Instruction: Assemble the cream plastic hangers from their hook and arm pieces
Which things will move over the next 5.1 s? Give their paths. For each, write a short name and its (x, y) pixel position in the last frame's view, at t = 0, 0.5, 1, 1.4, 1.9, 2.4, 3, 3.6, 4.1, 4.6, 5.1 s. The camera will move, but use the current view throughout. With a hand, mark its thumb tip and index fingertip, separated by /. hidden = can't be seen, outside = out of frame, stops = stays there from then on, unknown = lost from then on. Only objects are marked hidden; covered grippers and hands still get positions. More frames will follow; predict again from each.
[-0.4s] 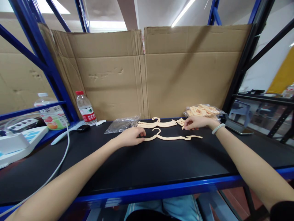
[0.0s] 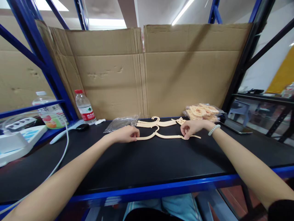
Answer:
cream plastic hanger: (156, 122) (156, 122) (156, 122) (156, 122) (156, 121) (157, 118) (164, 97) (156, 110) (153, 107) stops
small cream hanger arm piece: hidden hidden hidden hidden hidden hidden hidden hidden hidden (185, 114) (176, 110)
left hand: (136, 139)/(138, 140) (136, 138)/(136, 139) (137, 129)/(139, 129) (138, 126)/(140, 122) (138, 122)/(139, 116) (138, 121)/(139, 115) (141, 119)/(136, 108) (146, 121)/(146, 123) (143, 119)/(143, 123) stops
right hand: (186, 141)/(186, 137) (186, 140)/(186, 135) (180, 123)/(181, 123) (177, 121)/(176, 122) (173, 126)/(172, 126) (173, 122)/(172, 122) (178, 108)/(181, 109) (176, 112)/(176, 114) (180, 125)/(179, 124) (186, 115)/(182, 115) (181, 108)/(182, 107)

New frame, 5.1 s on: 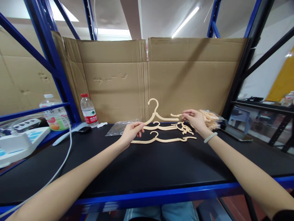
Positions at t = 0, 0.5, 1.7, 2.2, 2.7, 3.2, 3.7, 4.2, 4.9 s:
cream plastic hanger: (155, 114) (155, 114) (156, 115) (156, 116) (157, 117) (157, 119) (153, 117) (149, 116) (152, 116)
small cream hanger arm piece: (177, 115) (174, 114) (183, 115) (181, 117) (180, 118) (179, 118) (178, 116) (183, 119) hidden
right hand: (182, 114)/(183, 113) (178, 122)/(177, 116) (179, 120)/(182, 120) (179, 122)/(181, 121) (179, 124)/(181, 122) (179, 128)/(180, 123) (173, 126)/(176, 123) (175, 122)/(177, 121) (168, 129)/(168, 125)

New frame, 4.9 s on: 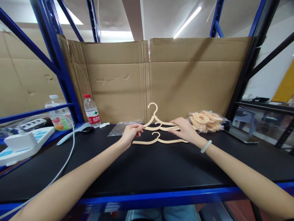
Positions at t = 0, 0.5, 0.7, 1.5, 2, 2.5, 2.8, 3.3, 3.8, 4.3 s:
cream plastic hanger: (154, 117) (159, 132) (159, 137) stops
cream plastic hanger: (159, 127) (159, 127) (159, 127) (159, 127) (160, 128) (165, 116) (157, 119) stops
left hand: (144, 126)/(144, 129) (149, 143)/(148, 144) (147, 144)/(147, 146) (147, 143)/(146, 143) (150, 144)/(148, 143) (147, 129)/(147, 127) (145, 123)/(147, 123) (150, 129)/(151, 129) stops
right hand: (170, 129)/(170, 126) (173, 142)/(174, 140) (173, 146)/(176, 146) (184, 126)/(180, 125) (176, 132)/(174, 132) (180, 122)/(179, 122) (175, 124)/(174, 125) (184, 120)/(183, 121) (186, 134)/(183, 134) (184, 131)/(181, 132)

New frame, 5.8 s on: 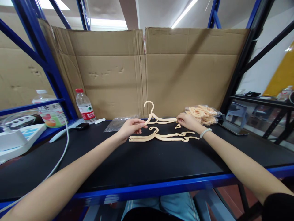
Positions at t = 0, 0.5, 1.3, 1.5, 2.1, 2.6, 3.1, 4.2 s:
cream plastic hanger: (152, 114) (153, 116) (152, 119) (151, 120) (152, 121) (154, 122) (154, 123) (152, 120)
small cream hanger arm piece: (177, 120) (174, 116) (179, 114) (179, 115) (177, 118) (176, 119) (176, 119) (175, 115)
left hand: (147, 124)/(147, 124) (147, 128)/(147, 127) (146, 129)/(145, 128) (146, 130)/(146, 128) (146, 131)/(146, 129) (147, 132)/(147, 130) (146, 132)/(147, 130) (145, 130)/(146, 128)
right hand: (178, 120)/(177, 122) (176, 113)/(173, 115) (174, 121)/(177, 120) (175, 123)/(177, 122) (174, 125)/(176, 124) (174, 126)/(177, 124) (174, 127)/(176, 125) (173, 123)/(175, 123)

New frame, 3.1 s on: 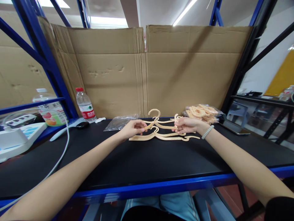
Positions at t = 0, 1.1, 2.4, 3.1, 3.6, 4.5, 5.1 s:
cream plastic hanger: (154, 122) (152, 119) (155, 133) stops
cream plastic hanger: (157, 121) (157, 121) (157, 121) (157, 121) (157, 121) (159, 126) (150, 124)
small cream hanger arm piece: (176, 118) (176, 114) (186, 135) (185, 129) hidden hidden hidden
left hand: (147, 131)/(147, 129) (145, 129)/(146, 127) (145, 142)/(142, 142) (144, 131)/(146, 130) (151, 121)/(150, 122) (150, 138)/(150, 138) (146, 135)/(142, 138)
right hand: (175, 126)/(177, 125) (173, 122)/(175, 122) (188, 136)/(186, 135) (182, 121)/(181, 123) (185, 115)/(183, 117) (177, 126)/(176, 128) (178, 112)/(174, 114)

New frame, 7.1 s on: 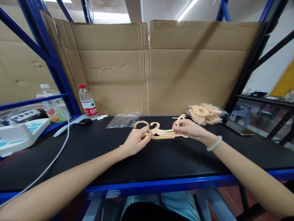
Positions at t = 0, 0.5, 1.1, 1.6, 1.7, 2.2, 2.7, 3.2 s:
cream plastic hanger: (148, 133) (150, 134) (150, 134) (150, 134) (150, 132) (142, 126) (156, 129) (157, 130)
small cream hanger arm piece: (180, 119) (178, 121) (176, 121) (176, 119) (176, 118) (184, 115) (187, 128) (189, 129)
left hand: (151, 133)/(150, 138) (153, 136)/(153, 138) (153, 136)/(153, 137) (153, 135)/(153, 137) (153, 134)/(153, 136) (149, 125)/(147, 130) (149, 138)/(148, 135) (148, 139)/(149, 139)
right hand: (173, 129)/(175, 129) (173, 131)/(177, 131) (172, 134)/(176, 130) (171, 134)/(175, 130) (170, 133)/(175, 130) (171, 126)/(173, 126) (187, 127)/(187, 127) (191, 133)/(192, 133)

